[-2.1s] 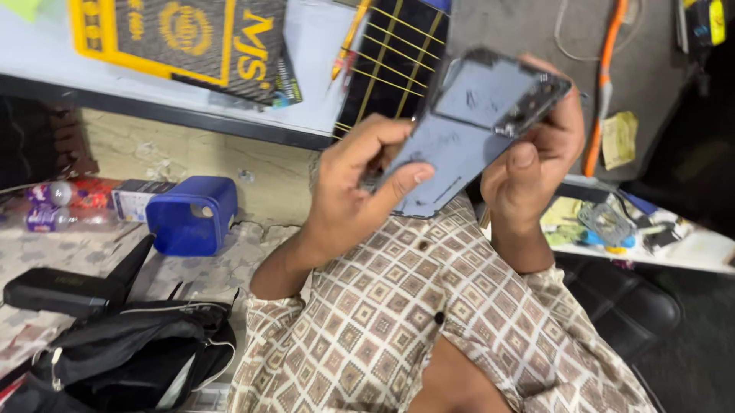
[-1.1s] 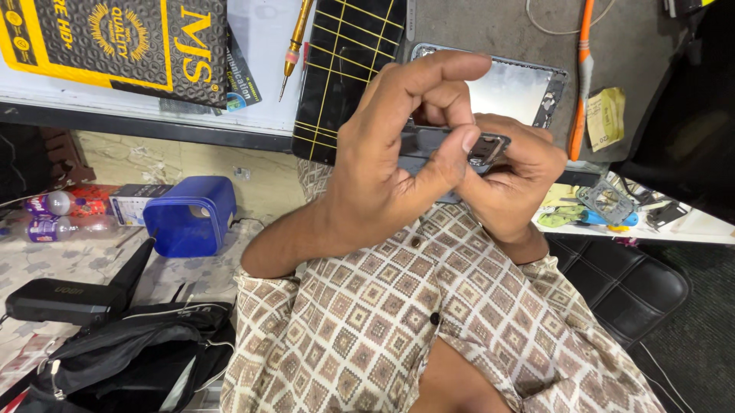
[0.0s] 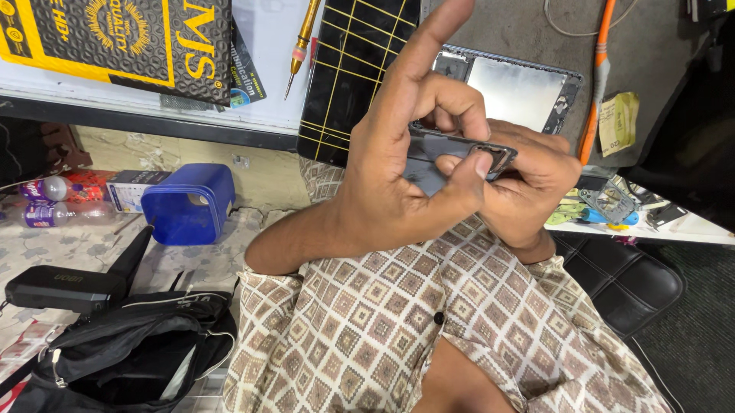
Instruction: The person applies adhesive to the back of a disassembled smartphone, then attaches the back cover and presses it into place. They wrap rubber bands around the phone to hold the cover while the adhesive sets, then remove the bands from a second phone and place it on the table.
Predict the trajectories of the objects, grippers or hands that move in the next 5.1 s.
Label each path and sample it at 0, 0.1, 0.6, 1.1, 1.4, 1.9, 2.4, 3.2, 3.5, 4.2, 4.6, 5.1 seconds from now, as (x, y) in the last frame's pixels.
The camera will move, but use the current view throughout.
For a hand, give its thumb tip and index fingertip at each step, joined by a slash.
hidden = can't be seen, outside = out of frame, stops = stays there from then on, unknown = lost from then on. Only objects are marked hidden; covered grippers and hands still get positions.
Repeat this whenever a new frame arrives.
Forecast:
light blue phone back cover: (450, 158) (447, 157) (450, 165) (477, 190) (480, 180) (478, 158) (516, 292) (470, 158) (611, 95) (478, 103) stops
left hand: (480, 150)/(444, 18) (481, 148)/(448, 24) (461, 136)/(481, 74) (475, 138)/(500, 108) (456, 134)/(455, 115) (440, 124)/(419, 51) (445, 292)/(457, 275) (439, 232)/(428, 66) (366, 145)/(267, 31) (412, 155)/(432, 52) (414, 154)/(432, 52) (422, 154)/(432, 50)
right hand: (444, 158)/(462, 133) (441, 161)/(461, 135) (456, 156)/(466, 142) (454, 167)/(468, 152) (536, 250)/(472, 146) (558, 166)/(451, 152) (563, 289)/(504, 256) (469, 222)/(498, 163) (549, 154)/(606, 100) (487, 164)/(488, 108) stops

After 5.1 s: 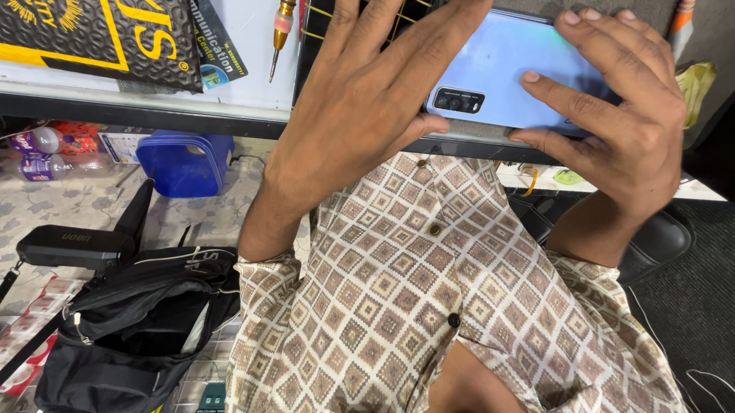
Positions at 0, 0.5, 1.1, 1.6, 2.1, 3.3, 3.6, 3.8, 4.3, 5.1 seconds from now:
light blue phone back cover: (517, 72) (517, 75) (519, 76) (521, 79) (524, 81) (549, 95) (548, 94) (548, 93) (550, 104) (557, 153)
left hand: (442, 135)/(469, 10) (441, 133)/(467, 6) (436, 113)/outside (453, 70)/outside (465, 81)/(501, 9) (469, 89)/(486, 31) (465, 85)/(488, 32) (465, 86)/(490, 30) (471, 79)/(500, 34) (473, 164)/(465, 137)
right hand: (516, 144)/(528, 80) (519, 145)/(531, 79) (519, 147)/(529, 80) (514, 146)/(529, 81) (510, 145)/(524, 86) (510, 151)/(547, 106) (527, 148)/(587, 104) (528, 140)/(594, 93) (533, 141)/(660, 44) (712, 160)/(716, 133)

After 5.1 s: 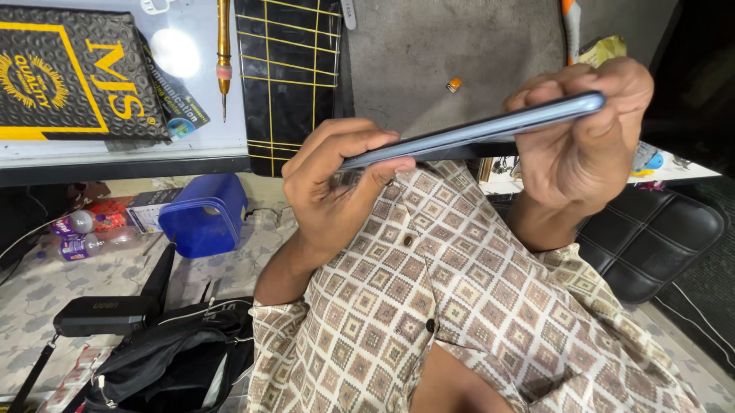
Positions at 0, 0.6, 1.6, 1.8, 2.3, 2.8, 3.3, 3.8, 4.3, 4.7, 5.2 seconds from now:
light blue phone back cover: (471, 135) (489, 152) (495, 173) (497, 168) (499, 155) (483, 132) (505, 116) (503, 109) (490, 118) (477, 123) (456, 119)
opened smartphone body: (471, 128) (488, 143) (495, 168) (496, 163) (499, 148) (492, 107) (518, 87) (507, 80) (492, 92) (476, 104) (455, 95)
left hand: (404, 161)/(388, 139) (478, 188)/(460, 133) (482, 202)/(473, 169) (488, 193)/(473, 163) (485, 167)/(495, 138) (433, 116)/(442, 100) (461, 117)/(457, 66) (489, 117)/(478, 64) (479, 120)/(460, 75) (455, 131)/(439, 86) (437, 118)/(413, 71)
right hand: (609, 112)/(600, 87) (551, 133)/(553, 110) (530, 177)/(549, 153) (528, 170)/(550, 145) (532, 155)/(556, 136) (550, 153)/(530, 88) (583, 118)/(531, 89) (579, 91)/(514, 87) (566, 101)/(502, 94) (543, 111)/(491, 85) (477, 129)/(468, 119)

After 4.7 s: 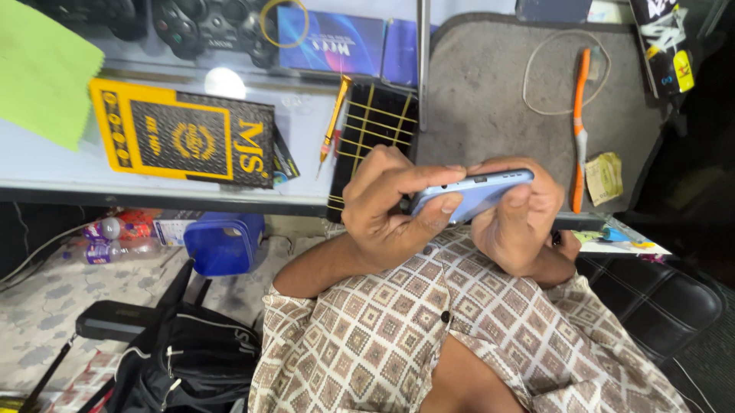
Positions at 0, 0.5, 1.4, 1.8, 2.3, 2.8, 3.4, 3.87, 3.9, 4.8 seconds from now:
light blue phone back cover: (473, 197) (458, 192) (399, 181) (410, 172) (408, 166) (392, 179) (416, 168) (410, 142) (409, 142) (371, 178)
opened smartphone body: (473, 184) (459, 175) (398, 176) (410, 167) (406, 160) (391, 172) (412, 158) (406, 138) (406, 138) (371, 172)
yellow rubber band: (285, 23) (285, 23) (291, 10) (298, 33) (308, 68) (358, 157) (351, 162) (277, 153) (277, 153) (349, 168)
left hand: (457, 201)/(449, 169) (445, 190)/(432, 158) (295, 52)/(300, 29) (358, 25)/(342, 13) (315, 104)/(338, 81) (389, 221)/(374, 132) (337, 182)/(304, 189) (258, 278)/(216, 260) (245, 292)/(195, 258) (387, 211)/(368, 151)
right hand: (521, 195)/(487, 171) (473, 202)/(468, 193) (407, 178)/(418, 160) (415, 164)/(427, 152) (408, 155)/(420, 147) (385, 182)/(399, 157) (424, 156)/(437, 145) (434, 124)/(416, 123) (436, 124)/(419, 123) (379, 189)/(385, 153)

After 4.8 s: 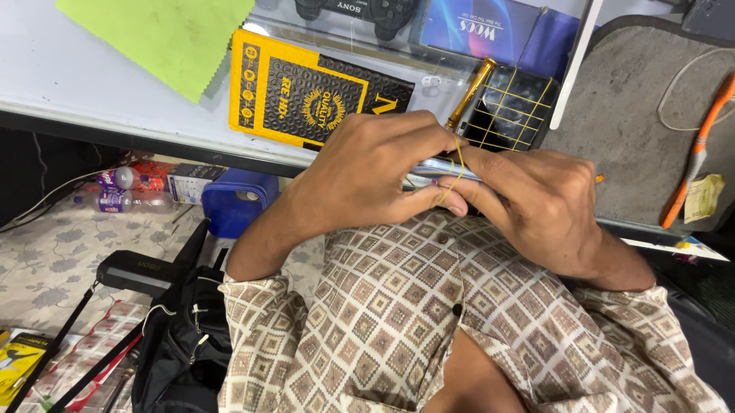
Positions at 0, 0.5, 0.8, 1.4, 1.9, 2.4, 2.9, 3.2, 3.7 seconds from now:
light blue phone back cover: (442, 174) (475, 156) (503, 117) (497, 125) (469, 184) (478, 201) (468, 205) (488, 172) (445, 184)
opened smartphone body: (442, 169) (469, 148) (500, 111) (489, 119) (469, 181) (478, 197) (468, 202) (484, 166) (445, 176)
yellow rubber band: (455, 174) (445, 165) (451, 130) (468, 127) (471, 188) (453, 190) (441, 193) (490, 154) (525, 176)
left hand: (458, 212)/(445, 147) (389, 245)/(371, 215) (363, 250)/(330, 236) (396, 278)/(424, 241) (481, 229)/(474, 141) (445, 213)/(456, 172) (432, 267)/(475, 284) (446, 235)/(450, 240) (400, 196)/(387, 165)
right hand: (449, 187)/(462, 151) (495, 139)/(502, 116) (538, 106)/(526, 85) (552, 107)/(533, 78) (457, 205)/(478, 166) (466, 210)/(469, 185) (464, 192)/(454, 176) (503, 152)/(489, 139) (526, 183)/(517, 139)

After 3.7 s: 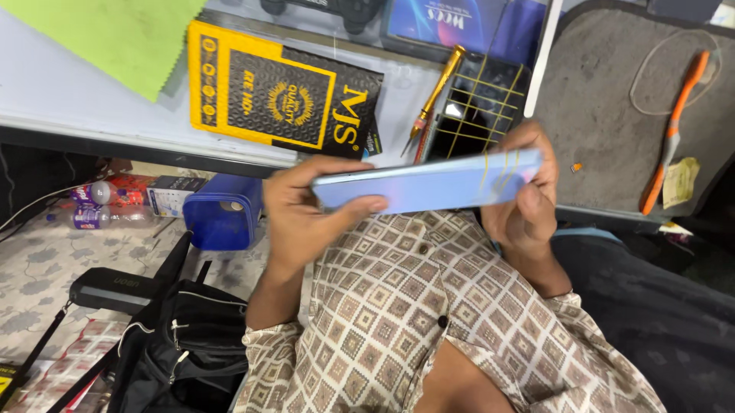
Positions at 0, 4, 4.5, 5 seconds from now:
light blue phone back cover: (427, 186) (443, 163) stops
opened smartphone body: (427, 178) (443, 160) stops
yellow rubber band: (505, 176) (441, 201) stops
right hand: (507, 183)/(497, 139) (459, 169)/(469, 154) stops

